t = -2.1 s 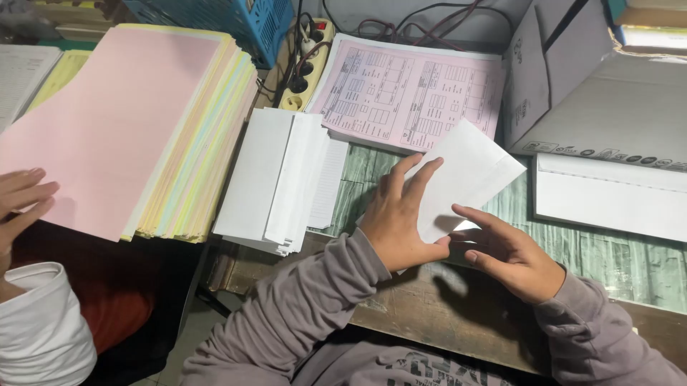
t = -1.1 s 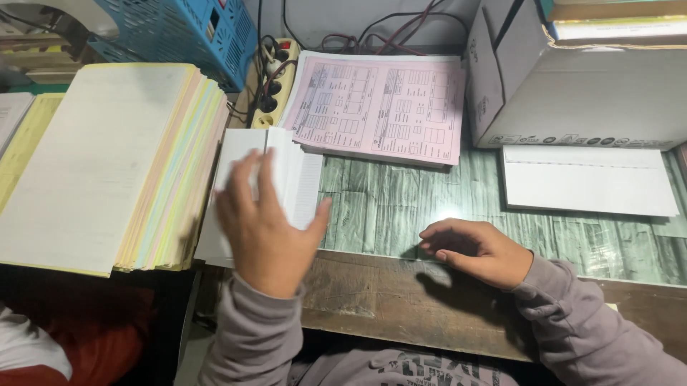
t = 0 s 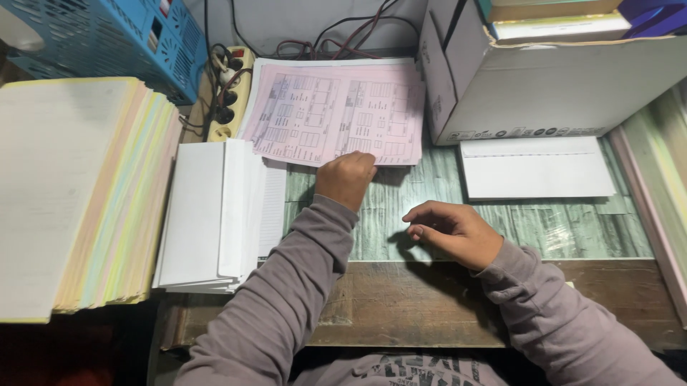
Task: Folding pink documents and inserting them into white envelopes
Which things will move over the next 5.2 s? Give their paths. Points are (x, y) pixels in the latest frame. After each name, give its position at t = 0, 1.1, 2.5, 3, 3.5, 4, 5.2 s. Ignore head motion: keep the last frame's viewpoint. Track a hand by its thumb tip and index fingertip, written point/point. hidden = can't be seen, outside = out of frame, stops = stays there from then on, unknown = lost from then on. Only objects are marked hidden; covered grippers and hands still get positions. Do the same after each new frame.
pink printed form: (340, 114) (429, 175) (373, 225) (375, 238) (395, 238) (392, 230) (374, 232)
left hand: (371, 167)/(370, 163) (399, 215)/(411, 203) (324, 248)/(303, 217) (318, 262)/(305, 251) (391, 352)/(374, 372) (381, 257)/(388, 223) (394, 243)/(388, 203)
right hand: (414, 228)/(403, 220) (439, 203)/(441, 167) (455, 202)/(440, 160) (461, 225)/(445, 172) (471, 225)/(481, 148) (482, 184)/(490, 131) (426, 267)/(415, 216)

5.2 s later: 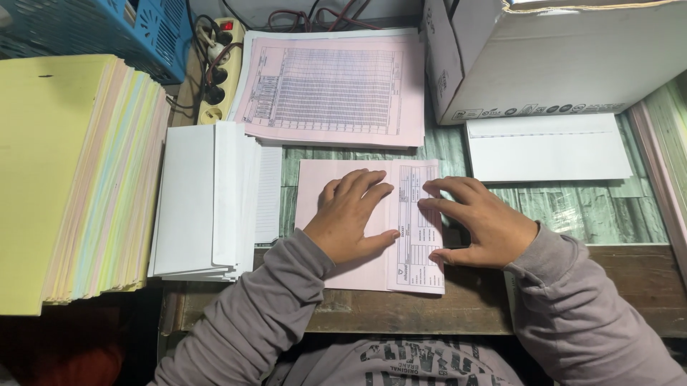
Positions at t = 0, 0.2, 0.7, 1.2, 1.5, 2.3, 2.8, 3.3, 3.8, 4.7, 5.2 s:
pink printed form: (374, 225) (373, 226) (371, 227) (371, 227) (371, 227) (371, 227) (373, 226) (371, 225) (391, 202) (413, 186) (433, 210)
left hand: (396, 234)/(390, 191) (405, 249)/(394, 187) (406, 263)/(394, 186) (400, 270)/(395, 183) (402, 268)/(396, 179) (405, 274)/(396, 186) (406, 275)/(396, 185) (408, 262)/(396, 175) (402, 213)/(369, 134) (372, 186)/(357, 156) (386, 212)/(378, 164)
right hand: (429, 258)/(419, 204) (426, 261)/(416, 205) (420, 252)/(424, 195) (429, 346)/(433, 291) (415, 255)/(427, 205) (450, 360)/(446, 307) (422, 213)/(427, 177) (420, 210)/(427, 156) (438, 208)/(440, 173) (459, 206)/(461, 191) (475, 216)/(482, 205)

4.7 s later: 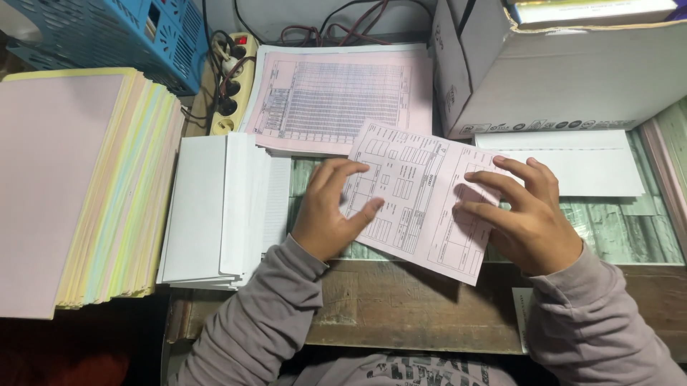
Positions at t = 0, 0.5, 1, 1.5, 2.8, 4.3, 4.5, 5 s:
pink printed form: (421, 200) (441, 226) (423, 239) (421, 243) (400, 240) (397, 234) (397, 239) (396, 246)
left hand: (380, 200)/(365, 170) (394, 226)/(386, 178) (411, 268)/(419, 222) (402, 250)/(401, 192) (367, 228)/(380, 180) (408, 283)/(390, 190) (401, 297)/(395, 189) (407, 306)/(400, 201)
right hand: (467, 221)/(469, 207) (483, 233)/(490, 222) (491, 241)/(474, 251) (445, 228)/(452, 208) (408, 263)/(404, 246) (437, 274)/(432, 224) (451, 335)/(435, 259) (424, 229)/(436, 188)

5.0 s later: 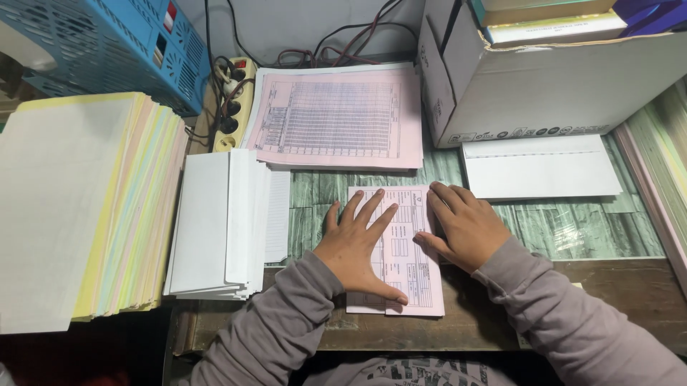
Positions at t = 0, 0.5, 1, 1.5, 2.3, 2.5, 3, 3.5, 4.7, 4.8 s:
pink printed form: (393, 250) (391, 252) (395, 257) (389, 256) (411, 242) (402, 244) (412, 240) (411, 238) (408, 253) (408, 253)
left hand: (405, 306)/(394, 207) (396, 246)/(368, 189) (396, 250)/(376, 200) (392, 237)/(377, 171) (348, 188)/(352, 185) (371, 223)/(349, 181) (372, 213)/(375, 177) (394, 227)/(402, 205) (409, 302)/(400, 196) (409, 291)/(399, 199)
right hand: (419, 234)/(428, 194) (423, 240)/(421, 202) (419, 246)/(415, 200) (427, 229)/(456, 157) (428, 242)/(435, 238) (437, 246)/(420, 248) (419, 264)/(411, 237) (427, 261)/(418, 237) (400, 285)/(393, 273) (404, 295)/(400, 284)

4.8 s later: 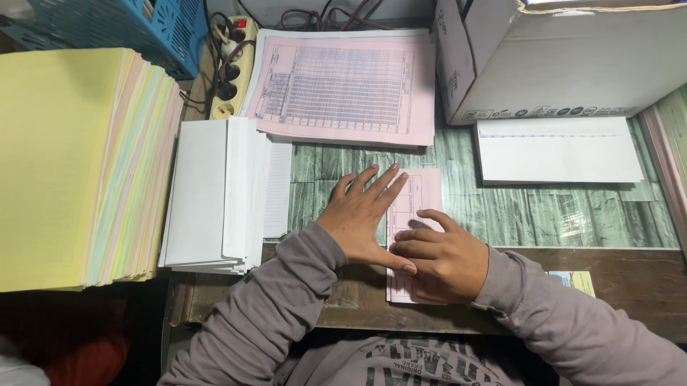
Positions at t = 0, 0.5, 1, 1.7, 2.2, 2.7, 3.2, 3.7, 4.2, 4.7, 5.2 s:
pink printed form: (415, 235) (426, 227) (429, 236) (429, 236) (429, 236) (429, 236) (452, 234) (464, 236) stops
white envelope with patterned flap: (557, 150) (557, 150) (557, 150) (573, 144) (432, 191) (433, 193) (509, 165) (406, 188) (402, 185) (404, 192) (401, 199)
left hand: (411, 273)/(405, 177) (410, 256)/(407, 179) (418, 279)/(415, 181) (429, 268)/(428, 178) (426, 239)/(415, 198) (426, 210)/(412, 200) (423, 238)/(429, 216) (400, 186)/(395, 167) (377, 187)/(374, 154) (394, 198)/(354, 123) (421, 222)/(358, 120)
right hand: (406, 277)/(402, 266) (434, 307)/(419, 314) (522, 189)/(523, 157) (552, 167)/(551, 151) (425, 230)/(423, 221) (451, 200)/(452, 155) (511, 196)/(465, 160) (426, 197)/(408, 180) (425, 194)/(422, 182) (422, 203)/(424, 189) (416, 217)/(414, 196)

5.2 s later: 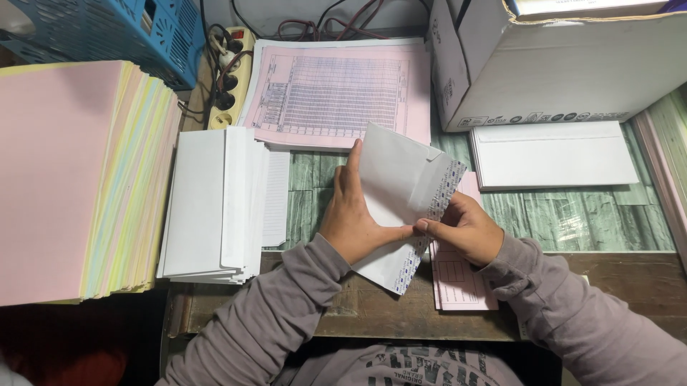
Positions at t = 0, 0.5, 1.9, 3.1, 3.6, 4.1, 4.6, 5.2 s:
pink printed form: (463, 242) (463, 242) (463, 242) (502, 188) (515, 176) (469, 176) (442, 187) (446, 194)
white envelope with patterned flap: (399, 207) (401, 205) (400, 198) (386, 189) (382, 184) (381, 179) (382, 181) (392, 182)
left hand: (420, 230)/(356, 131) (414, 224)/(352, 129) (382, 206)/(340, 141) (377, 199)/(329, 135) (383, 198)/(329, 135) (391, 195)/(327, 129) (394, 199)/(334, 131) (402, 206)/(343, 134)
right hand: (415, 225)/(413, 204) (419, 222)/(418, 203) (430, 200)/(437, 168) (496, 196)/(468, 181) (538, 204)/(443, 158) (452, 200)/(452, 173) (427, 232)/(438, 175) (441, 197)/(513, 126)

